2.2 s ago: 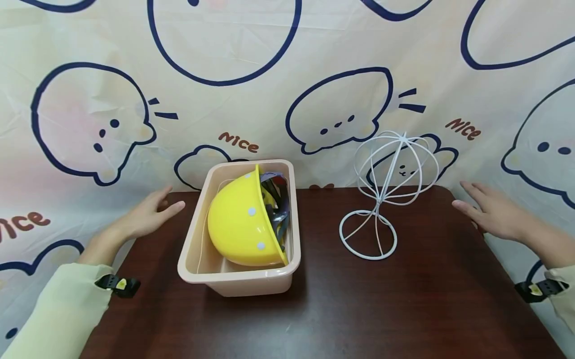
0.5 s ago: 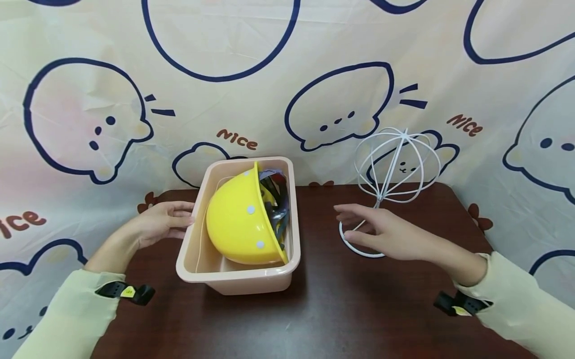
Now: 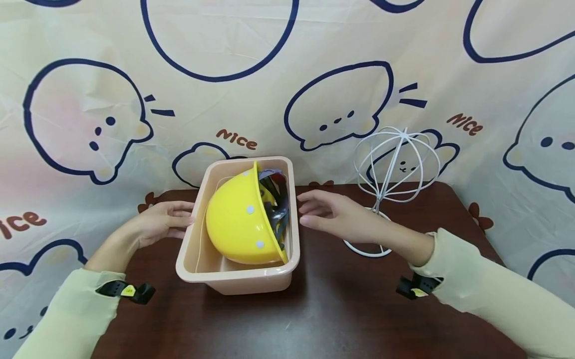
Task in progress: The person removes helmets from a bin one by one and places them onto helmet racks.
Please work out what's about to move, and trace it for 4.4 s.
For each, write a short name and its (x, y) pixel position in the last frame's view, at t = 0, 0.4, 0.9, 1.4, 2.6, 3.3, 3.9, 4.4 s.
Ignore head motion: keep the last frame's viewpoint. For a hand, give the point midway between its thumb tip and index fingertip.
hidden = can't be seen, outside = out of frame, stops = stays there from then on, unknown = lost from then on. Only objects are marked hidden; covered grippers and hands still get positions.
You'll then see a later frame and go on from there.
yellow hard hat: (243, 217) (243, 217) (243, 218) (243, 217) (244, 202) (255, 186) (259, 172) (259, 153)
left hand: (193, 213) (193, 213) (192, 213) (193, 212) (193, 212) (192, 213) (183, 190) (208, 194)
right hand: (292, 210) (269, 205) (248, 210) (250, 209) (264, 179) (287, 163) (298, 158) (302, 157)

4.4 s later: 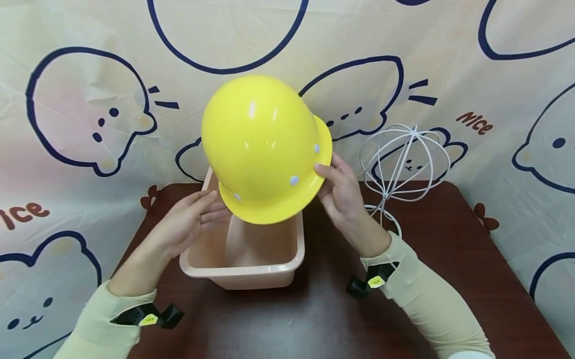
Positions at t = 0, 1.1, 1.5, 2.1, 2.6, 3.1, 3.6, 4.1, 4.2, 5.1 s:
yellow hard hat: (264, 149) (268, 138) (270, 139) (268, 138) (288, 116) (338, 93) (392, 89) (419, 102) (420, 108) (416, 146)
left hand: (213, 190) (223, 168) (228, 171) (230, 168) (246, 152) (288, 135) (338, 131) (363, 138) (366, 142) (367, 170)
right hand: (309, 154) (302, 156) (299, 159) (301, 155) (324, 137) (370, 126) (422, 124) (447, 137) (448, 141) (441, 174)

